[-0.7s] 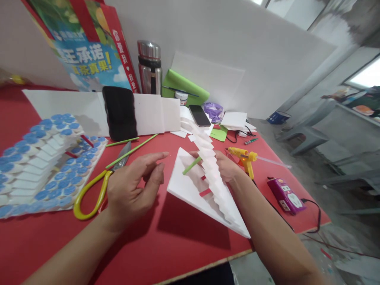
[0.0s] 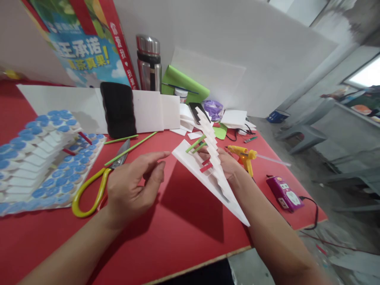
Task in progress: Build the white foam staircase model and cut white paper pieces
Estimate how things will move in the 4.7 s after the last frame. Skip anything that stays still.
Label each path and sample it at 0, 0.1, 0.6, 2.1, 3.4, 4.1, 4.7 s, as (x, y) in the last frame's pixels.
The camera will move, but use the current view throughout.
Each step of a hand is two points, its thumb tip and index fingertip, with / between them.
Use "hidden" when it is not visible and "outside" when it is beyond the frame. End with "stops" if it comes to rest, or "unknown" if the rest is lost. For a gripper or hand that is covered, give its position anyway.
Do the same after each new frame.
white foam staircase model: (210, 166) (209, 166) (209, 161) (202, 157) (202, 164) (202, 169) (205, 180)
left hand: (161, 166)/(169, 156) (162, 166)/(170, 156) (163, 166)/(172, 158) (184, 198)/(203, 180) (183, 193)/(202, 176) (152, 154)/(152, 132) (147, 162)/(178, 151)

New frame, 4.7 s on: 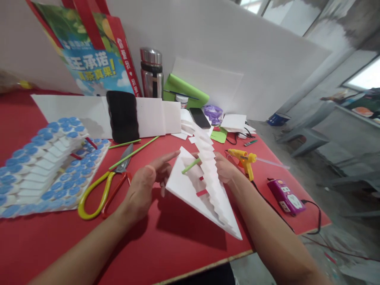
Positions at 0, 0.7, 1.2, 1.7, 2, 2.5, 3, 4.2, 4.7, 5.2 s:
white foam staircase model: (205, 182) (183, 163) (181, 151) (172, 175) (171, 178) (159, 177) stops
yellow hot glue gun: (245, 159) (245, 159) (245, 159) (245, 159) (245, 159) (245, 159) (245, 159) (244, 159) (249, 154) (253, 156)
left hand: (151, 165)/(180, 155) (139, 141)/(164, 144) (146, 144)/(159, 143) (117, 134)/(137, 134) (118, 135)/(137, 135) (104, 132)/(130, 132) (103, 130)/(127, 132) (111, 130)/(128, 130) (88, 129)/(103, 127) (107, 133)/(107, 130)
right hand: (200, 169)/(193, 160) (198, 157)/(198, 155) (200, 151)/(203, 151) (191, 161)/(190, 153) (190, 163)/(189, 157) (187, 167)/(183, 165) (205, 160)/(210, 155) (243, 167)/(246, 164) (247, 161)/(249, 162) (247, 187)/(250, 165)

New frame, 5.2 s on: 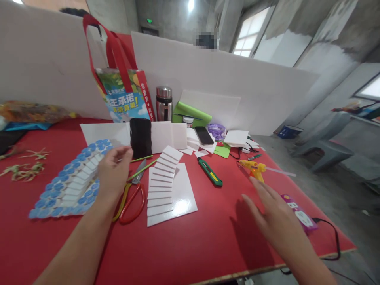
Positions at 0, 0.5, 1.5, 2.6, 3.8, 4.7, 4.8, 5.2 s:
smartphone with light-colored edge: (204, 135) (204, 135) (204, 135) (204, 137) (173, 128) (160, 138) stops
left hand: (131, 151)/(131, 148) (141, 170)/(141, 173) (147, 172)/(148, 172) (147, 170)/(146, 174) (145, 172)/(146, 171) stops
right hand: (247, 199)/(250, 178) (204, 170)/(207, 161) (212, 169)/(214, 163) (196, 134)/(202, 132) (166, 123)/(177, 111) (152, 134)/(163, 123) (154, 134)/(163, 122) (171, 133)/(175, 123)

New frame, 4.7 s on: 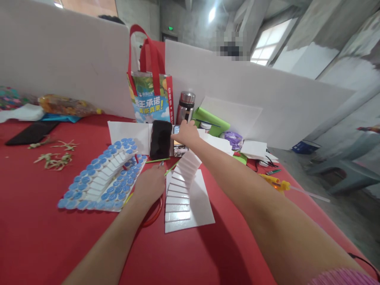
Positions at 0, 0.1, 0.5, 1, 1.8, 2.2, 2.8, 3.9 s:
white foam staircase model: (185, 195) (185, 195) (185, 195) (185, 195) (185, 195) (185, 195) (185, 195) (180, 184)
left hand: (162, 174)/(163, 171) (162, 174)/(163, 172) (162, 174)/(163, 173) (164, 161)/(161, 168) (174, 163)/(173, 166) (176, 165)/(175, 167) (177, 167)/(178, 169) (211, 222)/(213, 219)
right hand: (172, 136)/(183, 126) (173, 136)/(183, 125) (191, 137)/(195, 128) (226, 149)/(227, 149) (216, 146)/(222, 136) (218, 144)/(215, 144) (216, 144)/(214, 136) unknown

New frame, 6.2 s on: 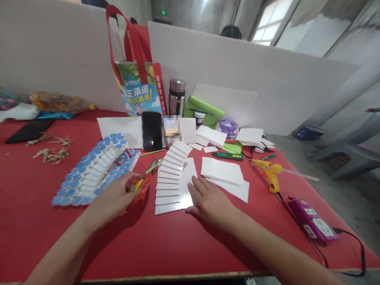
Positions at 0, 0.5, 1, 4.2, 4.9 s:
blue-dotted staircase model: (96, 172) (96, 172) (96, 172) hidden (116, 146)
scissors with yellow and red handles: hidden hidden (133, 203) (237, 218) (237, 218)
right hand: (186, 209)/(188, 184) (186, 209)/(189, 184) (186, 205)/(184, 182) (185, 116)/(180, 112) (188, 120)/(182, 115)

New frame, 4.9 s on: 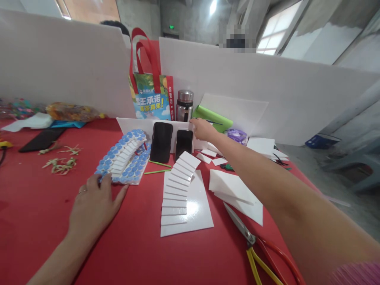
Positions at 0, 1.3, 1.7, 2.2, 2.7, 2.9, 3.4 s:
left hand: (125, 184)/(110, 178) (126, 182)/(112, 174) (128, 179)/(114, 171) (127, 182)/(113, 174) (125, 183)/(112, 175) (125, 184)/(114, 174) (124, 186)/(110, 174)
right hand: (197, 130)/(190, 125) (190, 140)/(193, 143) (190, 138)/(192, 140) (189, 140)/(191, 143) (190, 141)/(191, 145) (189, 142)/(191, 145) (203, 140)/(203, 142)

